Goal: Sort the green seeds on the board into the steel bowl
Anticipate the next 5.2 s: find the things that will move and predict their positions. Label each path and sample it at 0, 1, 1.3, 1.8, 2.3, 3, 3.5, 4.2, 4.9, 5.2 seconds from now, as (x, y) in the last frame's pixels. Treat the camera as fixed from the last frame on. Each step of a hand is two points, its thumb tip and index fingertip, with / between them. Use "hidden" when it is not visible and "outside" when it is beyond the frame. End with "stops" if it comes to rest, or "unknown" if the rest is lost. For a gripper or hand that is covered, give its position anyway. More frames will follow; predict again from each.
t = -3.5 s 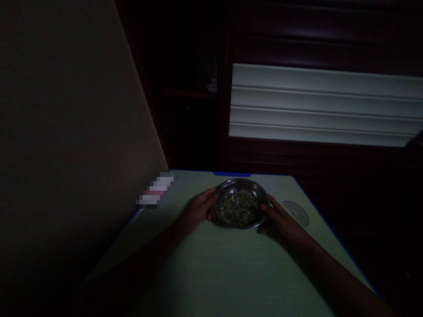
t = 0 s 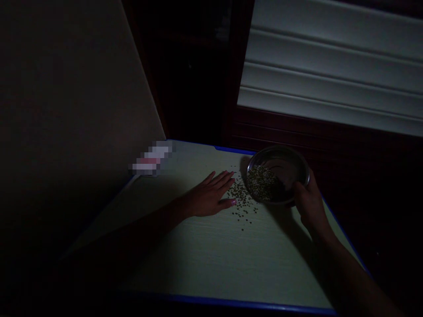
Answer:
steel bowl: (278, 176) (288, 176) (290, 176) (287, 176) (270, 175) (248, 171) (255, 173) (269, 181) (291, 185) (295, 183)
pile of green seeds: (258, 185) (263, 188) (262, 189) (262, 188) (245, 192) (221, 196) (223, 202) (235, 207) (245, 211) (245, 211)
left hand: (234, 205)/(236, 181) (233, 203)/(241, 186) (233, 199)/(242, 184) (234, 196)/(241, 182) (213, 175)/(225, 165) (214, 167)/(220, 163) (217, 172)/(221, 166) (226, 185)/(231, 176) (227, 189)/(232, 180) (228, 190)/(234, 181)
right hand: (295, 183)/(300, 165) (305, 182)/(311, 165) (306, 182)/(311, 165) (303, 182)/(309, 164) (288, 181)/(293, 161) (267, 176)/(271, 155) (272, 178)/(277, 156) (291, 190)/(297, 167) (309, 195)/(318, 171) (313, 193)/(323, 170)

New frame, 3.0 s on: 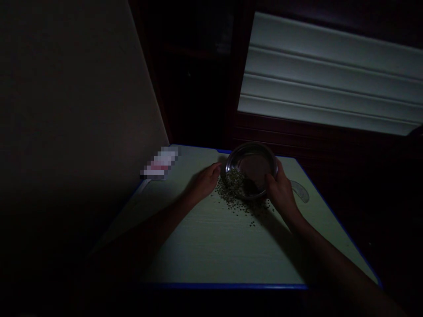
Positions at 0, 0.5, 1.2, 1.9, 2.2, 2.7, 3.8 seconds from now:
steel bowl: (252, 171) (258, 172) (271, 179) (290, 181) (293, 179) (292, 181) (281, 194)
pile of green seeds: (238, 190) (240, 194) (250, 197) (259, 200) stops
left hand: (220, 168)/(224, 164) (222, 173)/(225, 167) (231, 184)/(234, 176) (232, 188)/(236, 179) (234, 189)/(238, 181) (235, 192)/(241, 184) (237, 196)/(243, 185)
right hand: (269, 174)/(271, 156) (273, 176)/(276, 156) (290, 185)/(294, 165) (306, 188)/(312, 167) (309, 187)/(317, 167) (308, 189)/(316, 167) (300, 206)/(305, 178)

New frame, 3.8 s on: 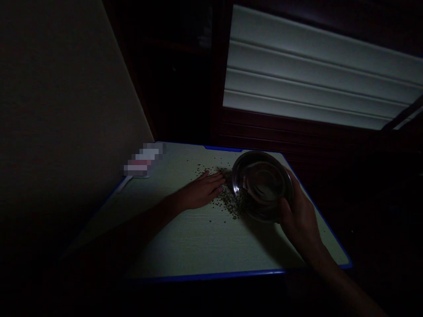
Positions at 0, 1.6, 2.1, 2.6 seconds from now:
steel bowl: (262, 186) (270, 179) (253, 179) (219, 159)
left hand: (223, 191)/(229, 181) (223, 184)/(223, 183) (220, 171)/(225, 167) (204, 163)/(207, 160)
right hand: (279, 197)/(284, 169) (288, 194)/(292, 165) (272, 185)/(267, 172) (294, 171)/(293, 169)

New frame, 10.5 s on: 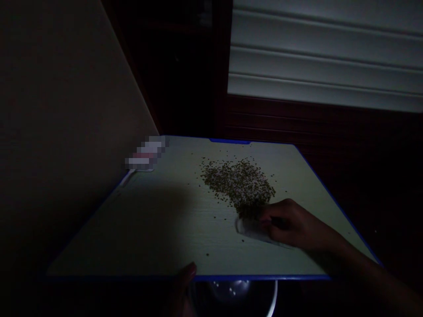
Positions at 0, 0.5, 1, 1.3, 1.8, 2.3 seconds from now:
clear plastic protractor: (260, 232) (259, 240) (250, 266) (250, 268) (250, 269) (232, 244)
right hand: (267, 231)/(268, 233) (261, 240)/(263, 245) (253, 264)/(254, 271) (253, 266)/(253, 273) (254, 268)/(253, 278) (235, 246)/(227, 237)

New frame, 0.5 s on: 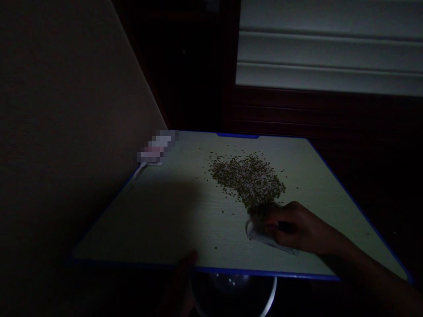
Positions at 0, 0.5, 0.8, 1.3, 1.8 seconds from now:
clear plastic protractor: (268, 236) (259, 261) (259, 263) (259, 265) (241, 238)
right hand: (271, 236)/(273, 241) (262, 260)/(263, 267) (263, 261)/(262, 269) (264, 264)/(263, 273) (244, 241)/(236, 231)

